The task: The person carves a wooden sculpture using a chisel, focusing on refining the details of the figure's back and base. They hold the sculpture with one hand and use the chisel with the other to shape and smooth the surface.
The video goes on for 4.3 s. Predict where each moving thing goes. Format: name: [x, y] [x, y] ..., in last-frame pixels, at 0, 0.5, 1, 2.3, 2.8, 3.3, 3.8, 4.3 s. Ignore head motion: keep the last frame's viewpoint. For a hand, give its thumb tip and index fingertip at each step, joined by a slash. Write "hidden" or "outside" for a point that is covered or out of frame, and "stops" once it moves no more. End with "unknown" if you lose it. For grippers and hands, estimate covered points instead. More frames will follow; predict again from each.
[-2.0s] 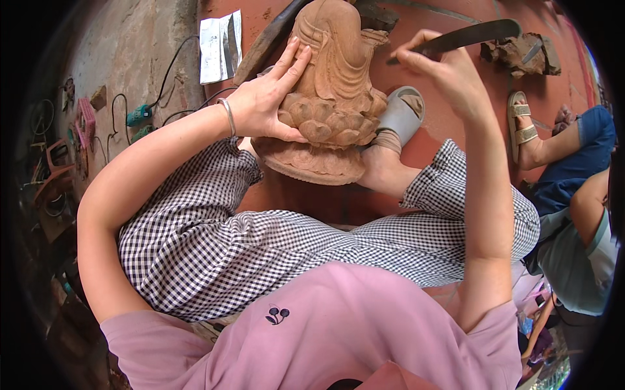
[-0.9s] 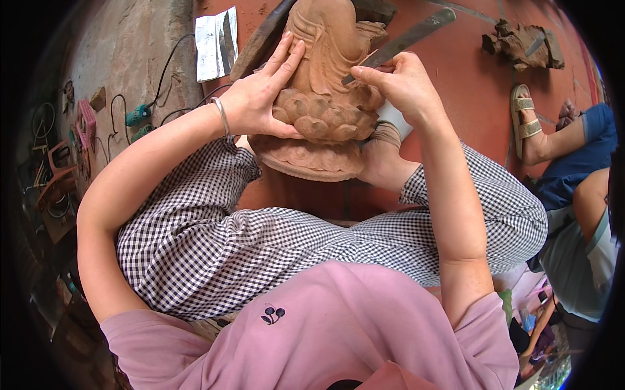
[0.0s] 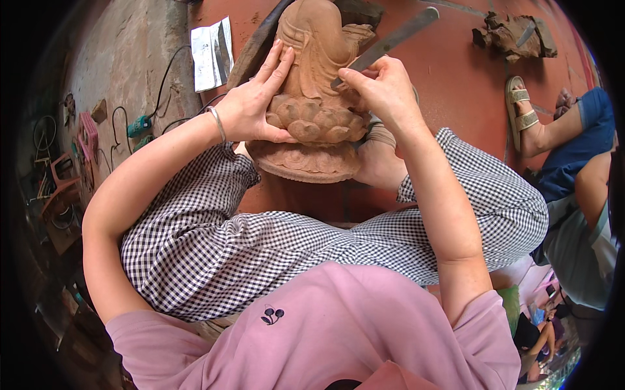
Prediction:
flat metal carving blade: [386, 45] [404, 52] [397, 108] [405, 96] [404, 87] [399, 85] [422, 87] [391, 49]
right hand: [345, 70]/[351, 74] [355, 71]/[355, 68] [347, 88]/[347, 88] [350, 80]/[351, 81] [351, 80]/[349, 82] [347, 81]/[350, 80] [365, 76]/[366, 84] [342, 75]/[352, 74]

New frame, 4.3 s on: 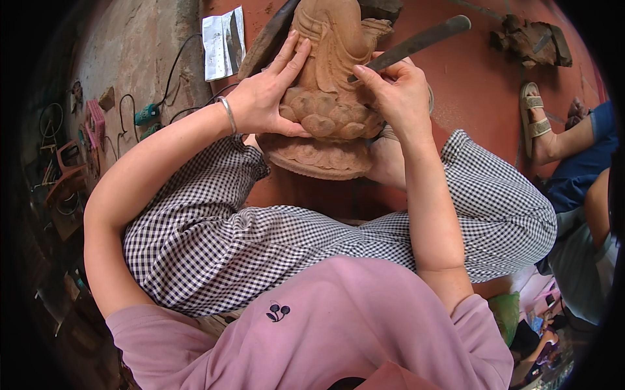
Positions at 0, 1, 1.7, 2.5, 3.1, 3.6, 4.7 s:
flat metal carving blade: [409, 46] [419, 54] [419, 51] [396, 83] [424, 89] [425, 65] [420, 80]
right hand: [359, 69]/[368, 69] [363, 69]/[367, 61] [365, 66]/[369, 68] [391, 105]/[391, 49] [369, 78]/[373, 73] [364, 73]/[372, 64] [359, 72]/[365, 69]

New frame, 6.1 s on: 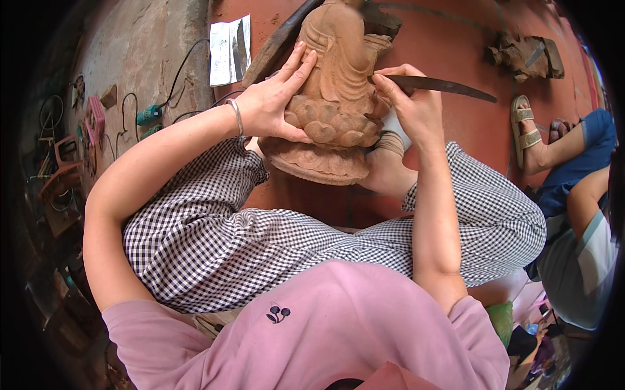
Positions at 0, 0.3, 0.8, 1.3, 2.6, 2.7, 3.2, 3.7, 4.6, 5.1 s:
flat metal carving blade: [434, 84] [388, 65] [343, 71] [334, 60] [355, 62] [352, 73] [429, 128] [422, 108] [420, 108] [407, 110]
wooden statue on lotus base: [330, 91] [329, 96] [329, 98] [330, 93] [329, 92] [331, 92] [331, 91] [331, 91] [337, 77] [334, 77]
right hand: [373, 82]/[377, 80] [360, 87]/[358, 77] [358, 83]/[347, 76] [354, 76]/[336, 68] [358, 79]/[353, 73] [350, 83]/[341, 73] [380, 96]/[380, 95] [365, 86]/[367, 86] [382, 81]/[379, 74] [376, 85]/[376, 78]

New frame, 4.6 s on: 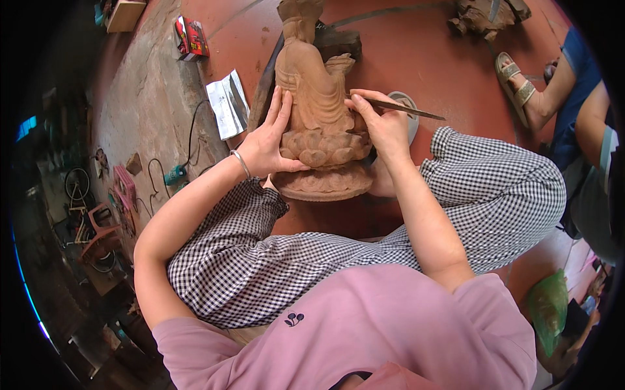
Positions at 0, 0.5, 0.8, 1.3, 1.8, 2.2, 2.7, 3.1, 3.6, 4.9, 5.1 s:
flat metal carving blade: [395, 107] [386, 113] [375, 129] [393, 115] [382, 116] [376, 120] [367, 118] [352, 110] [332, 106] [383, 104] [374, 103]
wooden statue on lotus base: [317, 105] [316, 106] [316, 105] [315, 106] [314, 106] [313, 108] [307, 107] [300, 103] [299, 99] [315, 108] [313, 109]
left hand: [303, 169]/[287, 89] [301, 166]/[285, 88] [302, 167]/[285, 87] [302, 165]/[285, 88] [302, 167]/[286, 90] [302, 167]/[285, 91] [288, 166]/[277, 91] [290, 162]/[276, 88] [285, 158]/[272, 88] [306, 167]/[288, 93] [307, 165]/[288, 90]
right hand: [353, 96]/[351, 90] [350, 101]/[349, 95] [346, 108]/[345, 100] [350, 100]/[350, 94] [346, 98]/[347, 96] [344, 102]/[346, 98] [344, 93]/[344, 92] [341, 91]/[343, 89] [327, 96]/[333, 92] [339, 101]/[345, 99] [331, 97]/[340, 94]

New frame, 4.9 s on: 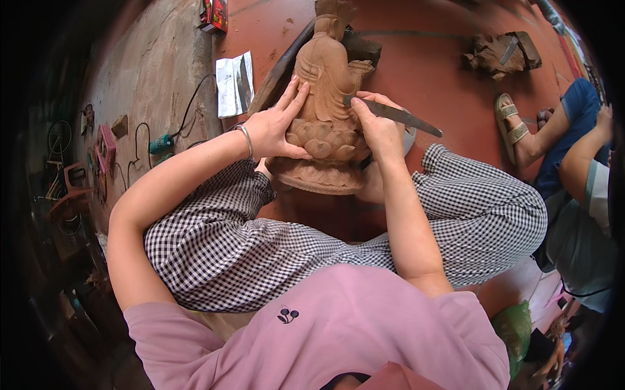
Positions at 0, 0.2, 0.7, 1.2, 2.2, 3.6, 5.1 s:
flat metal carving blade: [393, 114] [385, 110] [394, 113] [383, 104] [390, 105] [404, 106] [378, 108]
right hand: [353, 101]/[358, 102] [347, 96]/[355, 95] [352, 91]/[353, 93] [348, 88]/[352, 93] [353, 90]/[357, 90] [362, 95]/[360, 95] [344, 91]/[348, 83]

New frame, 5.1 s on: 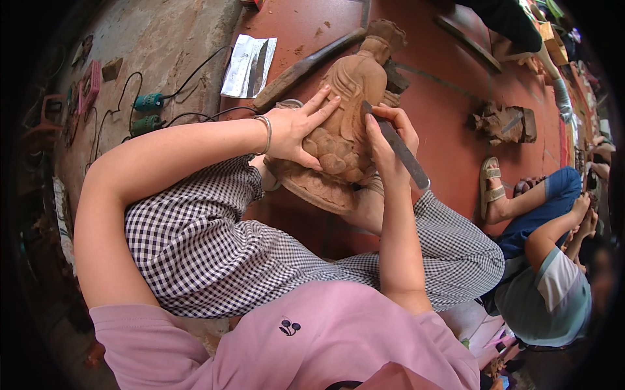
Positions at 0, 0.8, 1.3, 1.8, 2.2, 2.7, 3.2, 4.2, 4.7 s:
flat metal carving blade: [395, 143] [393, 145] [396, 146] [402, 152] [397, 142] [400, 157] [401, 141] [416, 165] [408, 159]
right hand: [371, 117]/[376, 111] [369, 116]/[373, 113] [370, 122]/[374, 118] [372, 126]/[377, 122] [372, 121]/[377, 118] [372, 127]/[377, 123] [374, 119]/[378, 116] [380, 137]/[382, 134] [375, 132]/[378, 129]

